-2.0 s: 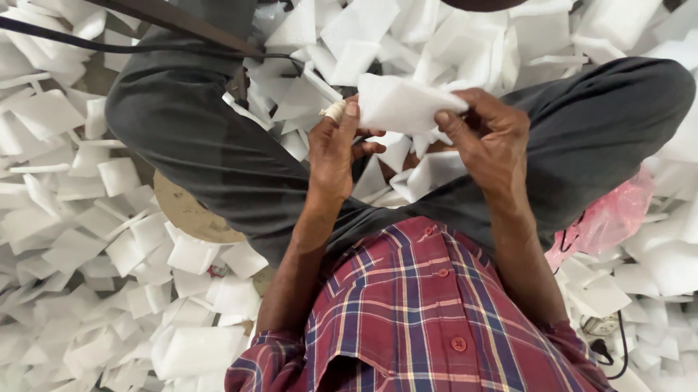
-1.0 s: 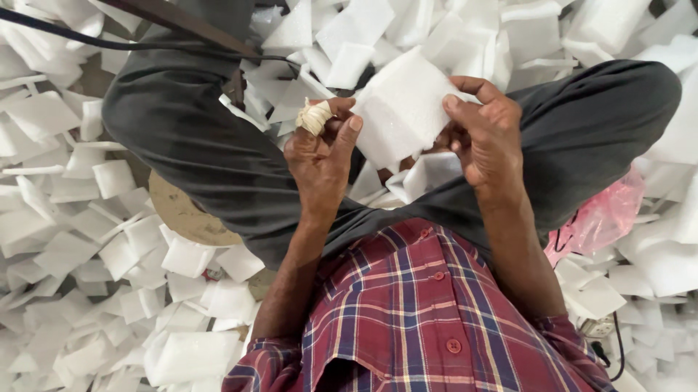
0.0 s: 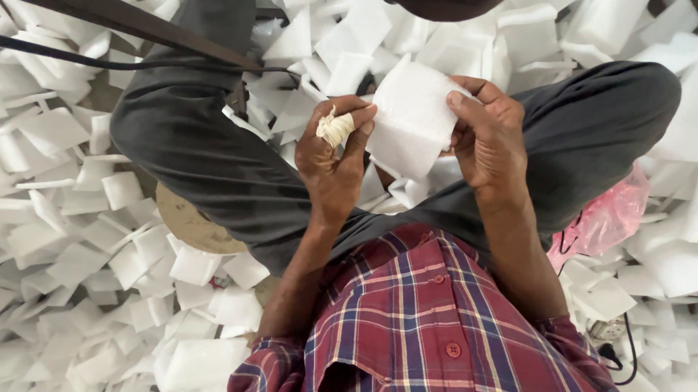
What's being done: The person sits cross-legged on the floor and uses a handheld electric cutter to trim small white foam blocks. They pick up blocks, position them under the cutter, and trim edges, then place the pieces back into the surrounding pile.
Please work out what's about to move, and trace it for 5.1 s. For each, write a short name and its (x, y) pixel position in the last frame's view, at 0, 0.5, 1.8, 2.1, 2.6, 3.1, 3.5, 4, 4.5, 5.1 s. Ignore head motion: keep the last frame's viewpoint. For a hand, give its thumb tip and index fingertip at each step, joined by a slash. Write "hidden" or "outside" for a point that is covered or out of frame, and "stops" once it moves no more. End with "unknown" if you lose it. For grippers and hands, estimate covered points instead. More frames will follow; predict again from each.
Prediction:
white foam corner piece: (412, 118) (426, 128) hidden hidden hidden hidden hidden hidden hidden hidden
dark green heat gun on metal stand: (447, 7) (447, 7) (447, 7) (447, 7) (447, 7) hidden hidden hidden outside hidden
left hand: (372, 120)/(373, 108) (385, 134)/(383, 122) (359, 121)/(370, 122) (350, 117)/(357, 118) (116, 1)/outside outside outside outside outside unknown
right hand: (454, 94)/(450, 81) (459, 111)/(462, 95) (492, 87)/(477, 76) outside (438, 23)/outside unknown

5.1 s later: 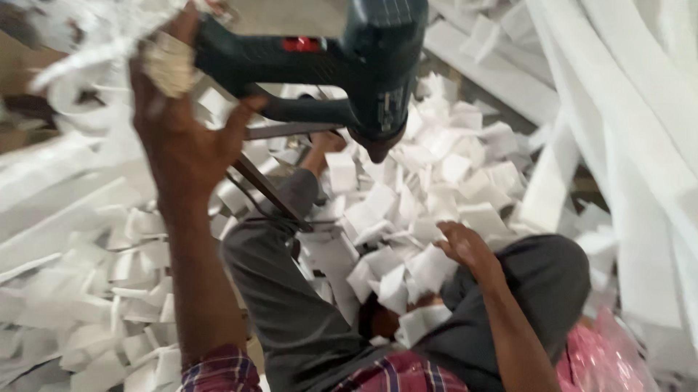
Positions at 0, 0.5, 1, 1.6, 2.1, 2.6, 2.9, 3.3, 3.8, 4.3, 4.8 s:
dark green heat gun on metal stand: (376, 65) (403, 91) (379, 120) hidden hidden hidden hidden hidden hidden hidden hidden
folded white foam piece: hidden hidden hidden hidden (429, 212) (383, 231) (416, 200) (417, 201) (403, 208) (404, 213) (390, 216)
white foam triangle: hidden hidden hidden hidden hidden hidden hidden (378, 258) (354, 217) (369, 240) (371, 240)
white foam rectangle: hidden hidden hidden (388, 241) (371, 228) hidden hidden hidden hidden hidden hidden
left hand: (265, 103)/(180, 29) (232, 108)/(189, 73) (215, 178)/(168, 163) (375, 250)/(364, 237) (356, 232)/(356, 224) (362, 229)/(359, 217) (373, 248)/(359, 244) (367, 251)/(366, 241) (345, 230)/(343, 224) (353, 231)/(356, 227) (361, 226)/(367, 218)
right hand: (437, 243)/(440, 223) (451, 227)/(454, 210) (469, 211)/(478, 194) (433, 217)/(437, 186) (432, 212)/(442, 196) (385, 217)/(382, 212) (420, 195)/(422, 175) (420, 196)/(421, 177) (402, 208)/(409, 182) (408, 219)/(415, 186) (388, 227)/(401, 197)

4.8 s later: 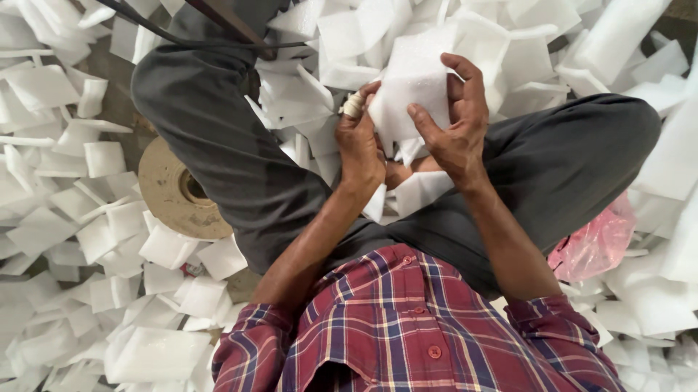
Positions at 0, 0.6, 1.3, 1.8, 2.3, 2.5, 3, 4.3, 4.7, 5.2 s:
folded white foam piece: (417, 87) (429, 107) (431, 102) (427, 103) (427, 106) (426, 106) (437, 112) (450, 75) (461, 122) (461, 134)
white foam triangle: (381, 118) (386, 115) (393, 114) (388, 114) (393, 112) (392, 113) (404, 117) hidden hidden (429, 136)
left hand: (370, 96)/(379, 84) (382, 110)/(388, 79) (393, 121)/(390, 73) (393, 128)/(385, 70) (390, 125)/(386, 74) (390, 124)/(386, 76) (374, 129)/(395, 76) (388, 91)/(408, 48) (408, 147)/(427, 92) (403, 162)/(426, 101)
right hand: (412, 106)/(445, 59) (431, 113)/(463, 72) (429, 113)/(466, 74) (419, 118)/(459, 86) (426, 107)/(457, 71) (425, 109)/(457, 72) (434, 114)/(468, 81) (440, 79)/(475, 44) (449, 135)/(477, 109) (458, 142)/(490, 108)

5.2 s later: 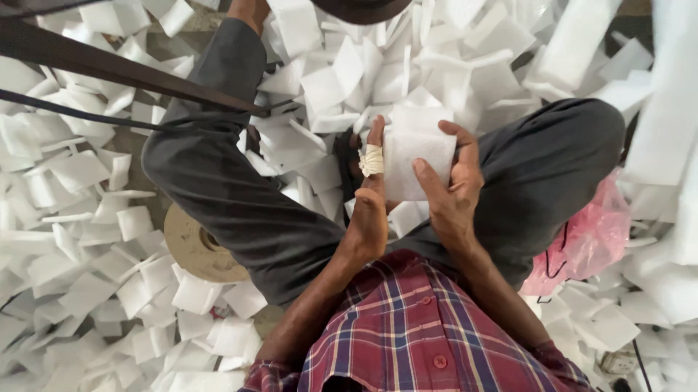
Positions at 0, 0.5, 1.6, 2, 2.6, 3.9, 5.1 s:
folded white foam piece: (418, 155) (428, 145) (432, 164) (427, 156) (414, 54) (424, 147) (369, 102)
white foam triangle: (388, 161) (391, 153) (399, 159) (395, 153) (378, 51) hidden hidden
left hand: (359, 192)/(383, 130) (338, 147)/(369, 126) (405, 178)/(392, 132) (365, 171)/(382, 130) (310, 77)/(359, 24) (426, 180)/(393, 123) (377, 143)/(329, 104)
right hand: (419, 161)/(442, 125) (432, 165)/(458, 126) (431, 163)/(448, 133) (423, 147)/(437, 118) (418, 35)/outside (427, 144)/(443, 107) (392, 131)/(404, 94)

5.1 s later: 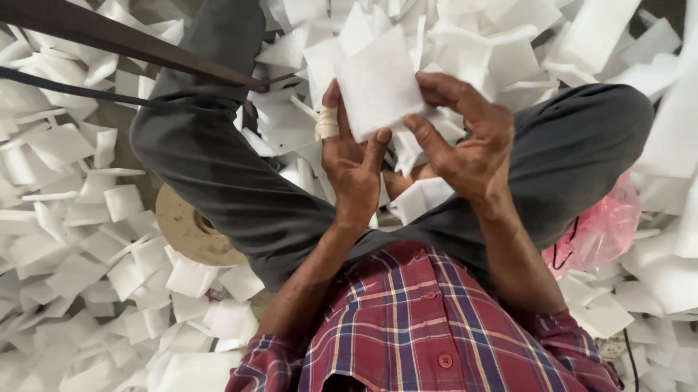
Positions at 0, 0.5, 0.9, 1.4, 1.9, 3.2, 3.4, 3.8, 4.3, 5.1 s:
folded white foam piece: (382, 85) (382, 72) (405, 120) (402, 80) (414, 53) (429, 202) (431, 178) (427, 87) (420, 146) (422, 164)
left hand: (387, 131)/(335, 85) (387, 120)/(335, 74) (393, 152)/(357, 104) (359, 125)/(361, 97) (369, 85)/(359, 45) (398, 189)/(397, 166) (394, 164)/(395, 144) (370, 60)/(379, 56) (382, 129)/(388, 108) (369, 169)/(360, 138)
right hand: (406, 119)/(422, 78) (407, 101)/(421, 59) (432, 123)/(414, 114) (432, 96)/(436, 63) (460, 44)/(447, 34) (442, 187)/(451, 145) (445, 162)/(455, 115) (455, 58)/(468, 10) (437, 127)/(448, 75) (453, 153)/(456, 107)

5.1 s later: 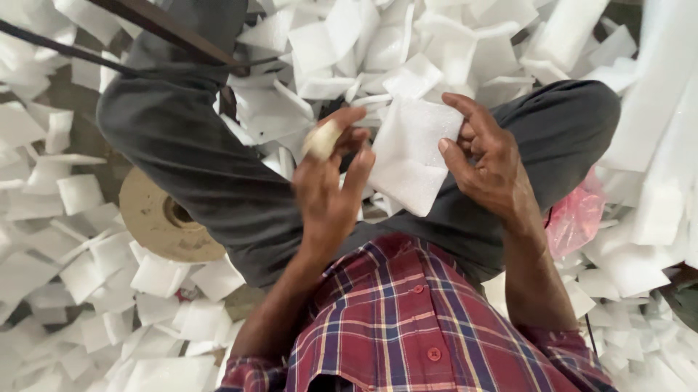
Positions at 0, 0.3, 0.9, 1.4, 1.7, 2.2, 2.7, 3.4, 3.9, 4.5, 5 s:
folded white foam piece: (414, 155) (419, 171) hidden hidden hidden hidden hidden hidden hidden hidden hidden
white foam square: hidden hidden hidden hidden (392, 91) (444, 43) (453, 60) (436, 85) (443, 64) (399, 93) (391, 65)
small white foam piece: hidden hidden hidden hidden hidden hidden (364, 97) (378, 126) (365, 136) (366, 148) (339, 94)
left hand: (366, 158)/(357, 125) (373, 245)/(351, 212) (337, 291)/(311, 275) (331, 140)/(319, 126) (343, 143)/(329, 143) (352, 126)/(357, 104) (364, 126)/(357, 117) (368, 140)/(364, 136) (356, 133)/(344, 124) (365, 117)/(370, 124) (364, 113)/(359, 113)
right hand: (445, 144)/(448, 97) (436, 147)/(423, 120) outside (437, 55)/(460, 21) (421, 87)/(418, 73) (469, 44)/(471, 32) (477, 51)/(468, 26) (463, 57)/(444, 45) (444, 62)/(459, 27) (415, 103)/(411, 40) (398, 106)/(392, 108)

